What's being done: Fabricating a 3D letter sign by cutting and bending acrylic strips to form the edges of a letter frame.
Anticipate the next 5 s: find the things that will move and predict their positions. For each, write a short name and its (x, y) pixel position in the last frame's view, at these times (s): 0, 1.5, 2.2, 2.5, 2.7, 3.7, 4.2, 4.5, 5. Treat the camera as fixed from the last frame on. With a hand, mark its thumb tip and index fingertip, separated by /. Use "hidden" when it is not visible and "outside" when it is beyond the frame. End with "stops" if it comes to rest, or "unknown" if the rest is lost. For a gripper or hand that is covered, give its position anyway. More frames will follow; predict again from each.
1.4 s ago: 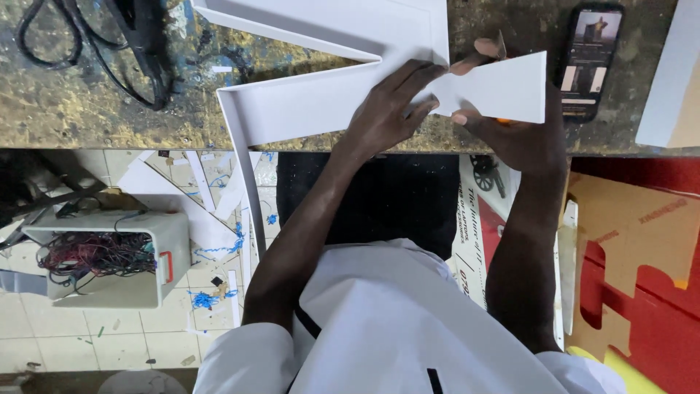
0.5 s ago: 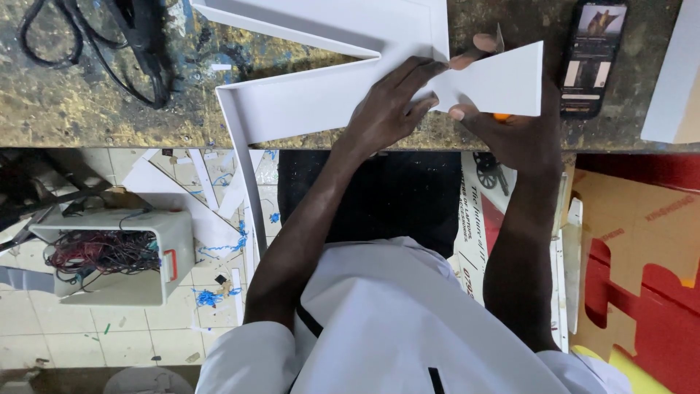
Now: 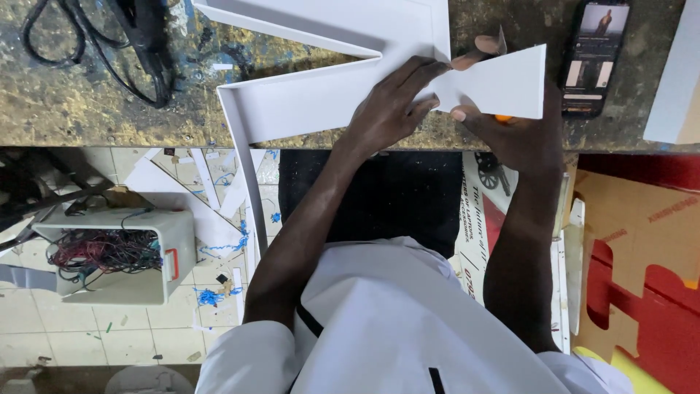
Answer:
wide white acrylic strip: (501, 83) (510, 75) (509, 73) (510, 79) (510, 78) (505, 78) (513, 77) stops
orange utility knife: (503, 96) (519, 115) (559, 102) (557, 107) (558, 106) (556, 104) (563, 110) (528, 127) (502, 130)
right hand: (456, 108)/(482, 52) (478, 115)/(496, 111) (502, 100)/(561, 24) (506, 107)/(537, 47) (507, 110)/(539, 43) (503, 109)/(553, 31) (543, 104)/(586, 44) (520, 113)/(512, 108) (510, 140)/(487, 116)

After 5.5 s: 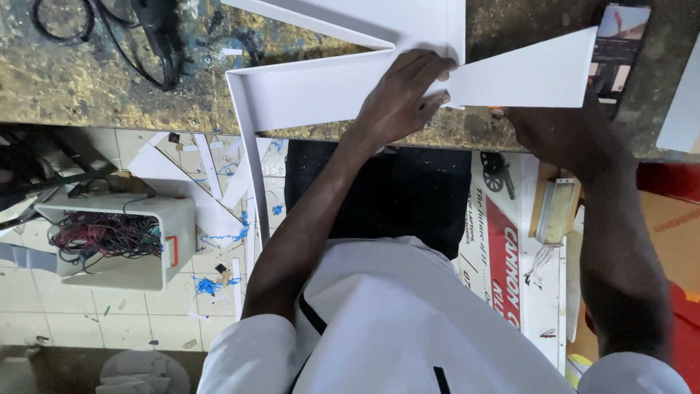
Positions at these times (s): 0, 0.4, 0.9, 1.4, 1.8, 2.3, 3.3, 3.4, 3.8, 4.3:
orange utility knife: (500, 112) hidden hidden hidden hidden hidden hidden (492, 114) (484, 112) hidden
right hand: (516, 108)/(517, 91) (518, 102)/(506, 82) (516, 102)/(505, 80) (519, 103)/(508, 81) (509, 101)/(505, 76) (506, 103)/(505, 81) (507, 111)/(508, 91) (510, 109)/(512, 90) (502, 105)/(495, 85) (500, 107)/(494, 92)

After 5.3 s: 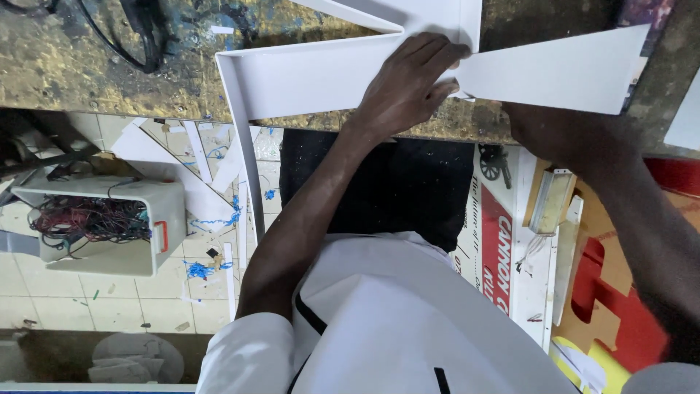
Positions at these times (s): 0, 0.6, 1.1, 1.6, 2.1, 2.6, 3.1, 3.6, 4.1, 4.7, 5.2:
wide white acrylic strip: (555, 73) (560, 72) (567, 74) (574, 73) (572, 77) (562, 86) (552, 83) (446, 24) (413, 8) (474, 15) (550, 14)
orange utility knife: hidden hidden hidden hidden hidden hidden hidden (491, 97) (524, 107) (540, 122) (560, 106)
left hand: (456, 87)/(465, 54) (456, 84)/(466, 54) (457, 84)/(467, 55) (462, 85)/(471, 53) (461, 85)/(470, 57) (458, 91)/(465, 61) (472, 102)/(480, 41) (465, 86)/(462, 35) (460, 85)/(459, 34) (478, 96)/(466, 30) (533, 82)/(535, 37)
right hand: (517, 96)/(510, 82) (515, 93)/(515, 78) (572, 97)/(571, 81) (591, 123)/(596, 105) (593, 98)/(604, 76) (513, 105)/(525, 79) (489, 105)/(475, 81) (517, 94)/(492, 89) (521, 111)/(519, 91) (537, 123)/(554, 92) (544, 81)/(569, 71)

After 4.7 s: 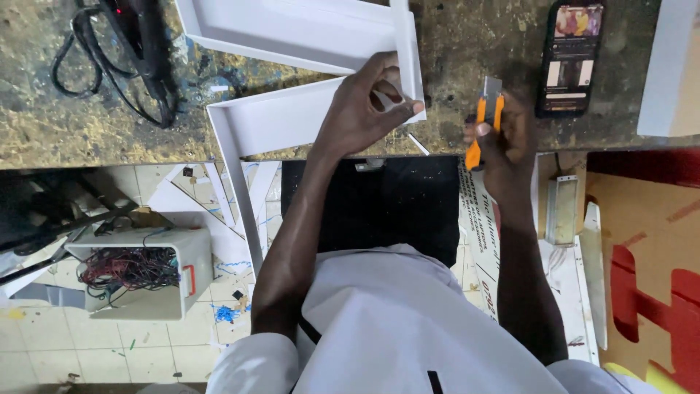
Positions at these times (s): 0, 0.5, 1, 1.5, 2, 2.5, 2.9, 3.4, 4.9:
white acrylic letter frame: (346, 59) (346, 59) (342, 58) (328, 42) (313, 36) (314, 44) (324, 86) stops
wide white acrylic strip: (406, 46) (466, 36) (458, 36) stops
orange utility knife: (486, 124) (500, 108) (443, 142) (482, 128) (470, 99) (389, 140) (381, 146) (378, 145) (373, 143)
thin white acrylic sliver: (418, 143) (418, 143) (415, 141) (453, 115) (461, 76) stops
left hand: (420, 108)/(404, 58) (456, 88)/(454, 54) (353, 83)/(349, 66) (350, 61)/(336, 54) (323, 35)/(307, 17) (333, 126)/(331, 116) (337, 127)/(332, 120) (336, 129)/(329, 128) (329, 123)/(335, 111)
right hand: (480, 124)/(493, 97) (480, 89)/(501, 78) (418, 150)/(440, 115) (456, 125)/(466, 120) (442, 94)/(466, 69) (385, 155)/(389, 114) (374, 160)/(381, 136) (381, 150)/(371, 123) (369, 152)/(369, 122)

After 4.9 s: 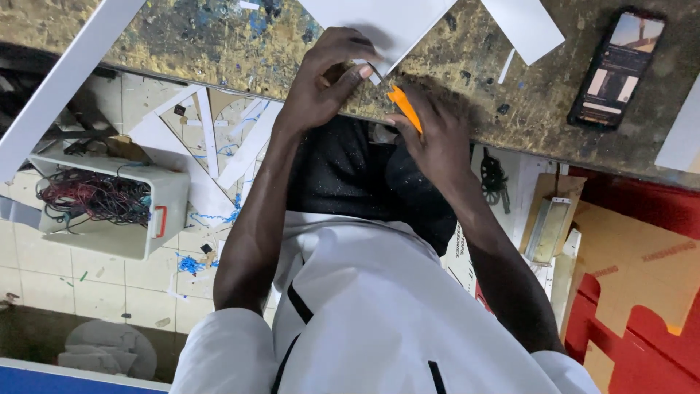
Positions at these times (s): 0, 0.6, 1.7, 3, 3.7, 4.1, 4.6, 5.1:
left hand: (369, 68)/(379, 57) (366, 67)/(374, 65) (366, 69)/(373, 64) (345, 52)/(365, 53) (345, 55)/(363, 55) stops

